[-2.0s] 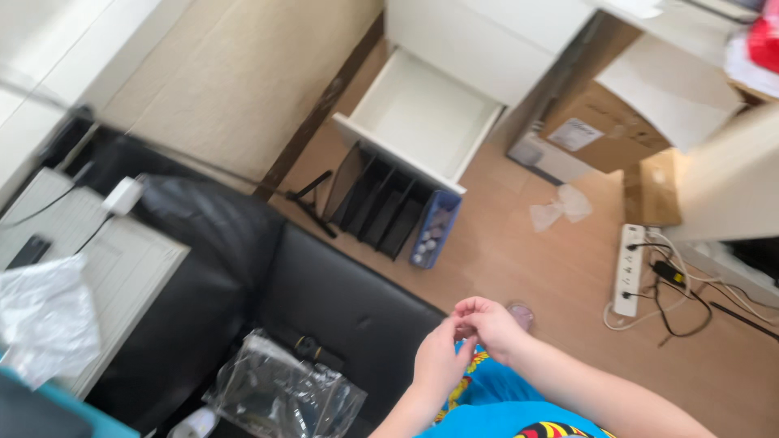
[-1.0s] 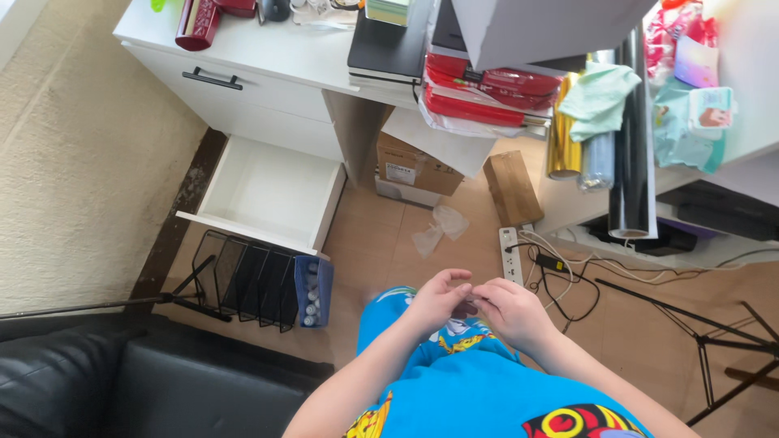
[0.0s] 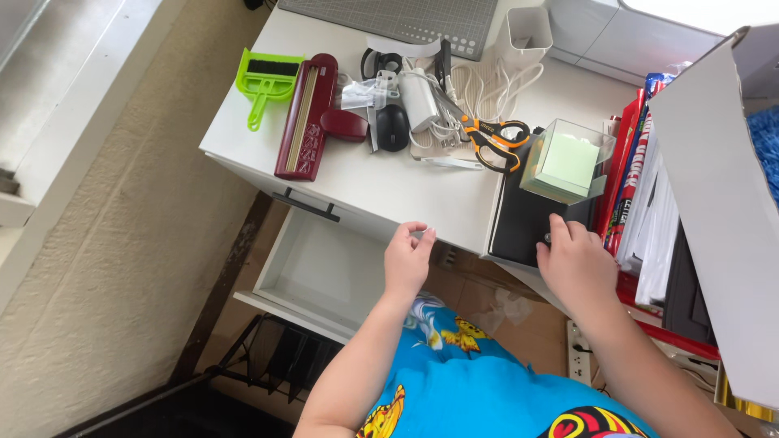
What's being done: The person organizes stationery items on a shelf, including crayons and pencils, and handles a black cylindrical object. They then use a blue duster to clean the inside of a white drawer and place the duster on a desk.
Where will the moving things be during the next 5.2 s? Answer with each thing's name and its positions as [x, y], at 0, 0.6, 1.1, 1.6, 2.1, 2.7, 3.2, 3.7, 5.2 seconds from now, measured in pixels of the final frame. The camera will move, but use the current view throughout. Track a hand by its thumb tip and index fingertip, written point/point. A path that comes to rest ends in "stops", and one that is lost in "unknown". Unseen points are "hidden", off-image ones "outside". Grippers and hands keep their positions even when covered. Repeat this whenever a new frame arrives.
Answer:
blue fluffy duster with orange handle: [767, 146] [767, 146] [767, 146] [767, 146] [767, 146] [758, 206] [616, 231] [481, 323] [316, 296]
orange and black scissors: [484, 136] [463, 137] [423, 199] [424, 198] [418, 212] [418, 212] [418, 212] [418, 212] hidden
clear box of green sticky notes: [565, 163] [565, 163] [561, 163] [470, 196] [474, 207] [474, 207] [474, 207] [474, 207] hidden
left hand: [435, 238]/[429, 238] [465, 178]/[461, 155] [402, 219]/[403, 207] [396, 218]/[397, 200] [402, 225]/[389, 206] [720, 377]/[706, 313] outside/[732, 390] outside [404, 410]/[401, 405]
right hand: [547, 253]/[556, 233] [553, 291]/[559, 270] [561, 201]/[574, 183] [475, 233]/[477, 234] [468, 284]/[464, 257] outside outside [601, 432]/[595, 426] [329, 294]/[326, 294]

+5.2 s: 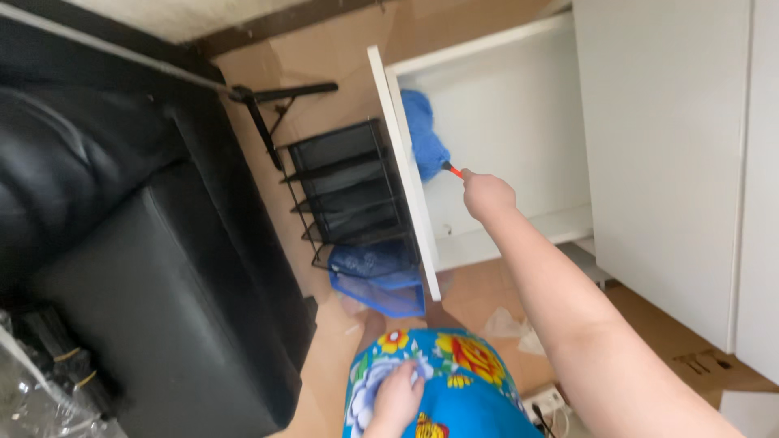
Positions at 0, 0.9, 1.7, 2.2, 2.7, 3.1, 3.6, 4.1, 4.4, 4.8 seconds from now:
blue fluffy duster with orange handle: [426, 144] [581, 193] [469, 237] [510, 285] [484, 275] [479, 201] [575, 229] [554, 178] [564, 155] [465, 214]
left hand: [422, 385]/[419, 370] [464, 346]/[460, 347] [436, 428]/[438, 421] [423, 418]/[426, 408] [423, 416]/[424, 404] [429, 394]/[427, 382] [440, 301]/[431, 281] [443, 253]/[415, 229] [433, 241]/[412, 223] [432, 250]/[414, 226]
right hand: [486, 196]/[473, 184] [582, 266]/[584, 256] [511, 254]/[503, 256] [553, 266]/[552, 252] [525, 273]/[536, 289] [505, 247]/[512, 254] [540, 293]/[544, 291] [533, 234]/[536, 237] [542, 206]/[546, 212] [514, 195]/[510, 198]

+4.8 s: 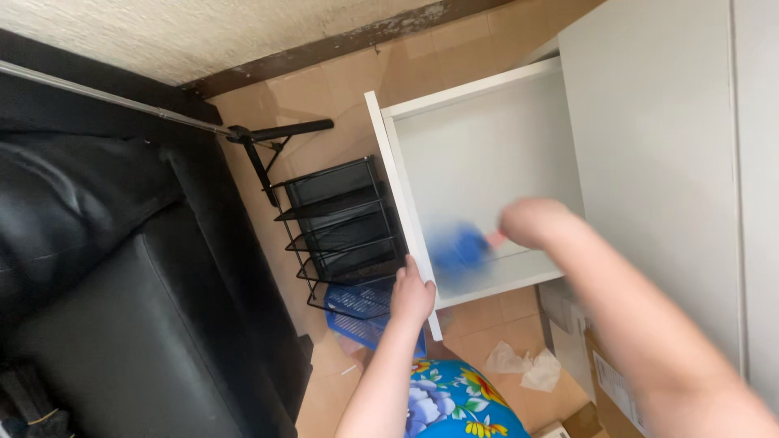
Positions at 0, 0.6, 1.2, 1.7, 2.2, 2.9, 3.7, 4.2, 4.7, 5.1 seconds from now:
blue fluffy duster with orange handle: [460, 251] [477, 300] [541, 309] [325, 124] [441, 119] [484, 314] [539, 246] [542, 197] [520, 148] [561, 205]
left hand: [428, 289]/[408, 264] [424, 291]/[421, 281] [420, 291]/[419, 281] [430, 284]/[432, 288] [424, 294]/[418, 279] [435, 303]/[418, 281] [439, 327]/[435, 306] [443, 337]/[445, 316] [446, 325]/[444, 316] [448, 329]/[447, 320]
right hand: [510, 233]/[505, 235] [528, 278]/[534, 287] [619, 368]/[602, 353] [495, 284]/[476, 255] [491, 220]/[481, 210] [528, 276]/[522, 281] [544, 317]/[543, 316] [512, 247]/[506, 234] [524, 247]/[521, 239] [537, 245]/[531, 243]

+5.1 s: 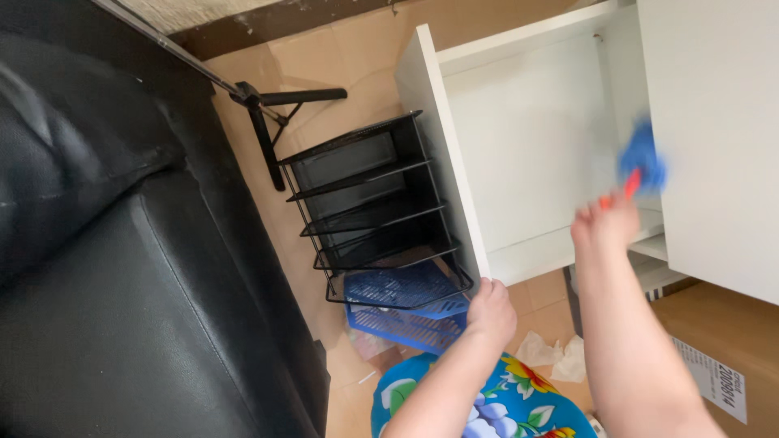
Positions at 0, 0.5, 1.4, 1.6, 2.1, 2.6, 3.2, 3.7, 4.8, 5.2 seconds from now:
blue fluffy duster with orange handle: [641, 163] [570, 94] [618, 118] [562, 78] [635, 369] [537, 408] [492, 377] [523, 366] [527, 355] [529, 351]
white drawer: [536, 148] [536, 148] [536, 148] [536, 148] [536, 148] [536, 148] [542, 158] [576, 136] [595, 148] [599, 161]
left hand: [511, 318]/[504, 309] [507, 323]/[503, 316] [507, 320]/[505, 305] [507, 319]/[503, 304] [593, 393]/[597, 332] [536, 378]/[538, 367] [474, 335]/[473, 319] [505, 332]/[506, 315] unknown
right hand: [611, 213]/[604, 210] [575, 178]/[565, 177] [690, 185]/[683, 185] [616, 149]/[608, 151] [703, 385]/[709, 397] [532, 270]/[524, 265] [484, 258]/[482, 230] [591, 222]/[598, 188] [560, 236]/[571, 240] [602, 231]/[607, 235]

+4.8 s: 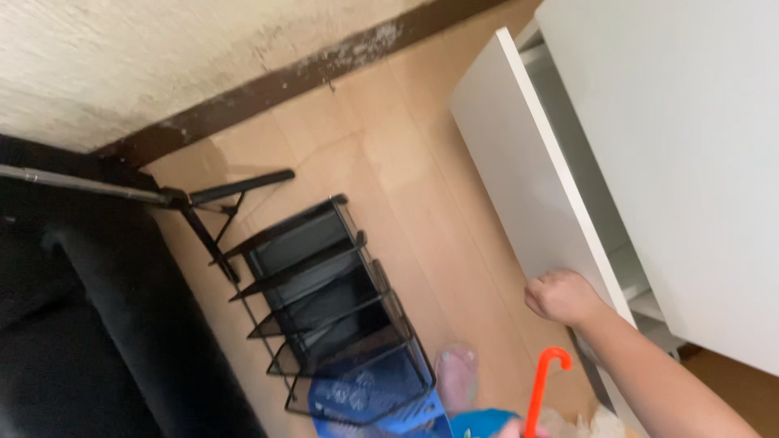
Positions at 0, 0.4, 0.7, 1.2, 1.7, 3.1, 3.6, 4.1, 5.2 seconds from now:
white drawer: [554, 195] [562, 209] [671, 205] stops
right hand: [534, 296]/[546, 300] [575, 287]/[584, 291] outside outside unknown

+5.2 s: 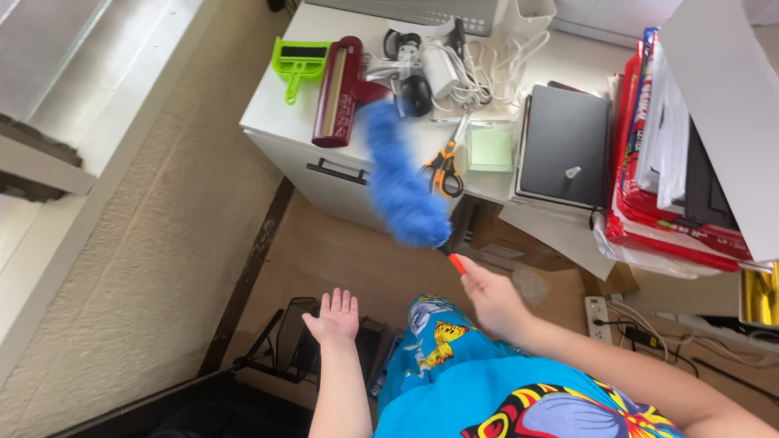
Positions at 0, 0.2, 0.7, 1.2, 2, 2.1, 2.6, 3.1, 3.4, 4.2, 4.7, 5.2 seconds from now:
blue fluffy duster with orange handle: [404, 189] [365, 307] [566, 88] [554, 102] stops
left hand: [306, 315]/[328, 300] [311, 285]/[334, 279] [344, 316]/[355, 312] [441, 267]/[460, 268] [394, 265]/[428, 255] [384, 260]/[413, 252] [365, 195]/[374, 196] [414, 191]/[411, 188] [657, 181]/[650, 155] [379, 285]/[371, 275] [411, 339]/[396, 332] [509, 396]/[511, 398]
right hand: [452, 308]/[437, 297] [451, 324]/[434, 316] [547, 185]/[550, 161] [479, 288]/[474, 257] [575, 185]/[561, 173] [570, 187]/[558, 180] [604, 256]/[611, 246] [658, 285]/[661, 280] [624, 294]/[631, 288] [568, 179]/[574, 181] [573, 239]/[578, 214] outside

